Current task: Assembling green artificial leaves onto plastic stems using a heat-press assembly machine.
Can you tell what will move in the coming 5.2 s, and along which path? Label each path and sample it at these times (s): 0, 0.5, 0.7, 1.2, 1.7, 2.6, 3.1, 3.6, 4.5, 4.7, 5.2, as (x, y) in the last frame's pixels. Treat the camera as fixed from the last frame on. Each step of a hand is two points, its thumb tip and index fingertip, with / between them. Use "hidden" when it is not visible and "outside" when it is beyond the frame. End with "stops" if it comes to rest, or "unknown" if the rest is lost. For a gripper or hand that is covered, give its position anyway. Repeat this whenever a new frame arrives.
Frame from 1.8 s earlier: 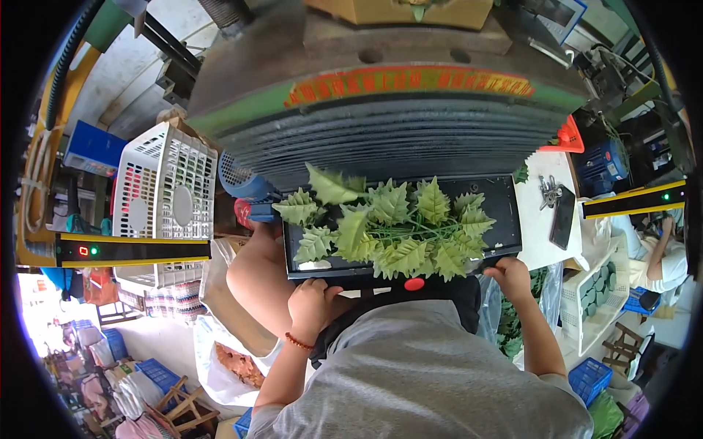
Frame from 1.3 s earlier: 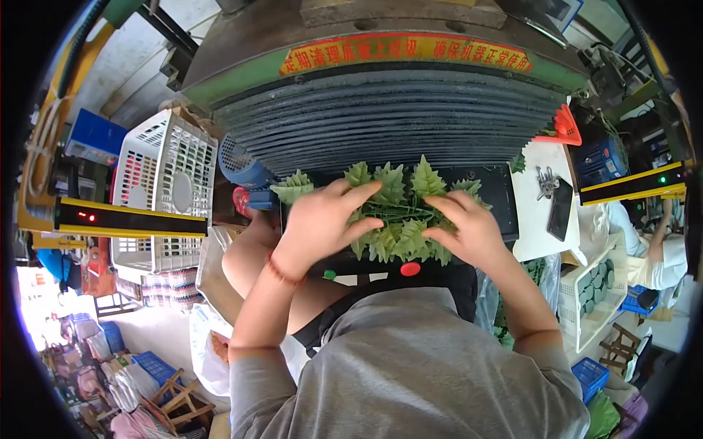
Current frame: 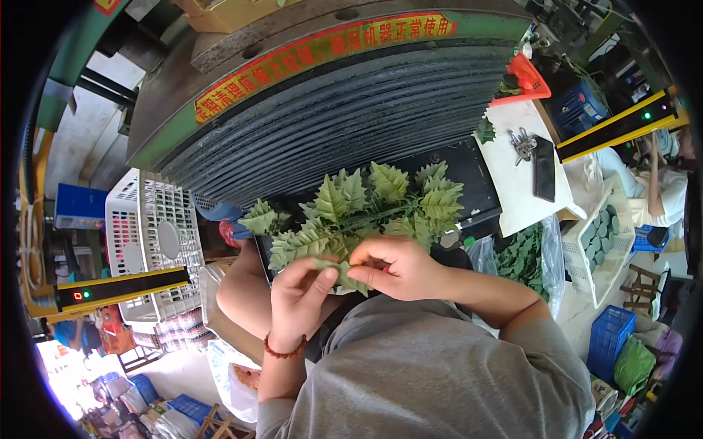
metal thread snips: hidden hidden hidden hidden hidden outside outside (419, 59) (415, 63) (414, 59) (409, 61)
small stack of green artificial leaves: (343, 274) (299, 292) (356, 309) (329, 305) (329, 297) (337, 262) (332, 256) (318, 244) (316, 244) (320, 239) (250, 200)
left hand: (335, 269)/(330, 263) (270, 291)/(268, 293) (274, 292)/(273, 287) (298, 309)/(287, 309) (299, 291)/(294, 284) (343, 264)/(332, 243) (332, 259)/(330, 242) (293, 247)/(296, 232) (286, 247)/(285, 222) (292, 243)/(292, 217) (186, 201)/(190, 185)
right hand: (352, 287)/(354, 275) (343, 341)/(342, 338) (327, 309)/(321, 307) (313, 311)/(308, 301) (325, 299)/(326, 296) (358, 247)/(360, 240) (346, 250)/(348, 240) (437, 67)/(431, 56) (437, 69)/(432, 68) (435, 67)/(431, 64) (428, 69)/(424, 61)

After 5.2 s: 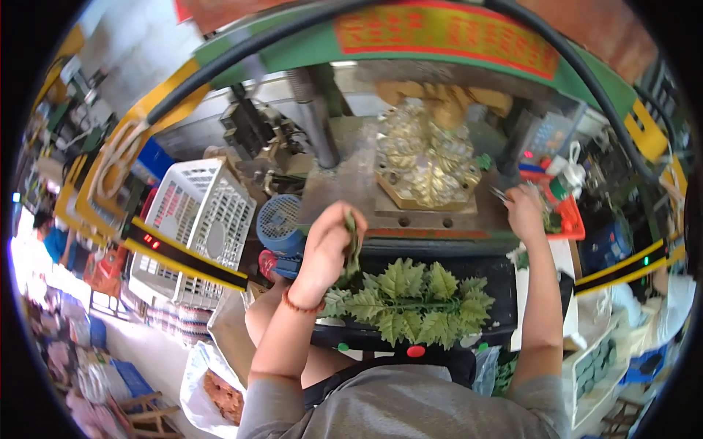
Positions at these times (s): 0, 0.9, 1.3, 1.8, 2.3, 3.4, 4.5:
metal thread snips: (501, 196) (343, 117) (293, 113) (277, 120) (278, 117) (293, 104) (289, 106)
small stack of green artificial leaves: (351, 247) (271, 171) (271, 174) (267, 181) (273, 178) stops
small piece of grey tape: hidden (253, 110) (254, 123) (252, 129) (257, 126) (248, 119) (252, 124)
left hand: (353, 229)/(363, 220) (248, 124)/(257, 125) (253, 136)/(259, 134) (247, 141)/(257, 131) (252, 141)/(263, 131) (239, 127)/(254, 136) (249, 132)/(254, 125)
right hand: (510, 205)/(510, 199) (320, 138)/(319, 123) (278, 131)/(292, 130) (261, 136)/(278, 138) (261, 136)/(276, 136) (264, 127)/(282, 128) (257, 132)/(279, 129)

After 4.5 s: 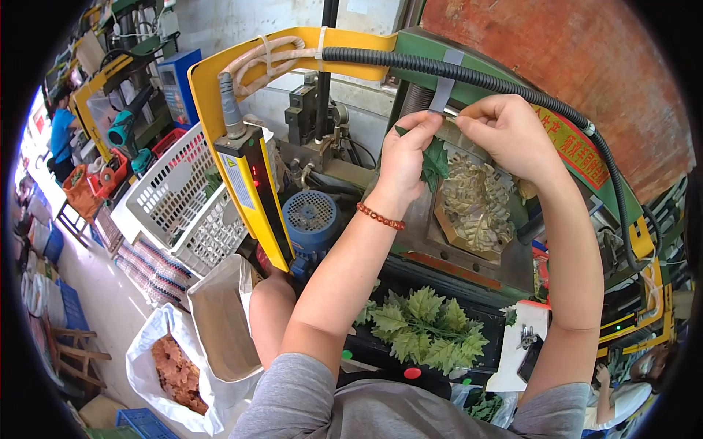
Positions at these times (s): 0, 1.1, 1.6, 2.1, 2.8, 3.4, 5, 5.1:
metal thread snips: (453, 114) (499, 186) (521, 253) (525, 262) stops
small stack of green artificial leaves: (434, 161) (437, 192) (480, 263) (490, 257) (478, 234) (453, 240) hidden hidden
small piece of grey tape: (436, 112) (452, 154) (499, 244) (514, 253) (520, 207) (492, 203) (485, 203) (484, 202)
left hand: (434, 117)/(435, 114) (445, 161)/(444, 157) (492, 242)/(494, 241) (504, 260)/(506, 260) (495, 236)/(496, 237) (471, 243)/(471, 242) unknown
right hand: (465, 126)/(467, 132) (516, 200)/(517, 189) (536, 256)/(540, 251) (519, 259)/(520, 254) (519, 213)/(519, 212) (495, 208)/(495, 208) stops

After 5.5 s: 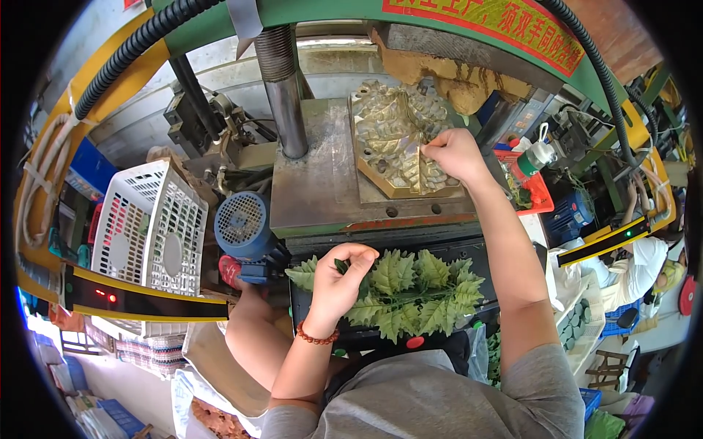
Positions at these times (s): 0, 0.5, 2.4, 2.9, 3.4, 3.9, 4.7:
small stack of green artificial leaves: (343, 267) (348, 269) (368, 291) (360, 294) (343, 276) (390, 212) (424, 129)
small piece of grey tape: (418, 148) (424, 151) hidden hidden (392, 256) (429, 212) (445, 143)
left hand: (371, 256)/(375, 254) (376, 259)/(378, 258) (357, 256)/(367, 253) (338, 256)/(373, 256) (366, 258)/(374, 253) (412, 210)/(414, 209) (433, 144)/(431, 141)
right hand: (428, 151)/(433, 157) (432, 156)/(439, 158) (425, 185)/(430, 155) (388, 301)/(384, 290) (395, 269)/(397, 265) (441, 219)/(441, 215) (454, 155)/(454, 151)

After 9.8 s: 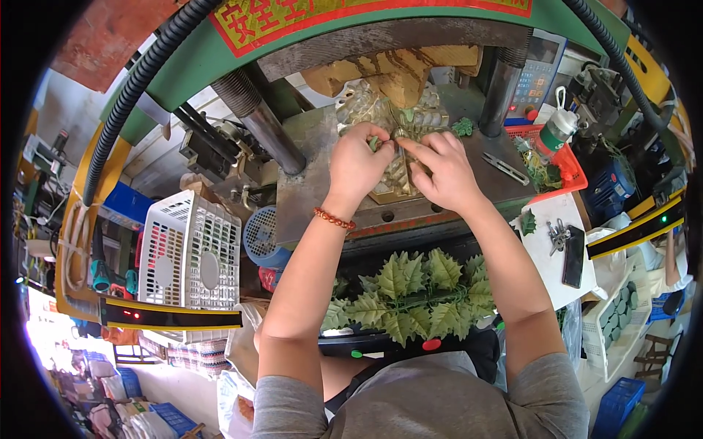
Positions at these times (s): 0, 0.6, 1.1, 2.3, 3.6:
small stack of green artificial leaves: (373, 143) (382, 144) (380, 147) (376, 160) (386, 154)
small piece of grey tape: (398, 140) (404, 144) (403, 146) (383, 159) (406, 155)
left hand: (389, 150)/(383, 145) (393, 153)/(386, 149) (390, 157)/(383, 154) (375, 170)/(368, 163) (396, 165)/(392, 166)
right hand: (418, 166)/(408, 149) (420, 169)/(408, 151) (420, 169)/(409, 153) (393, 167)/(394, 164) (421, 159)/(420, 156)

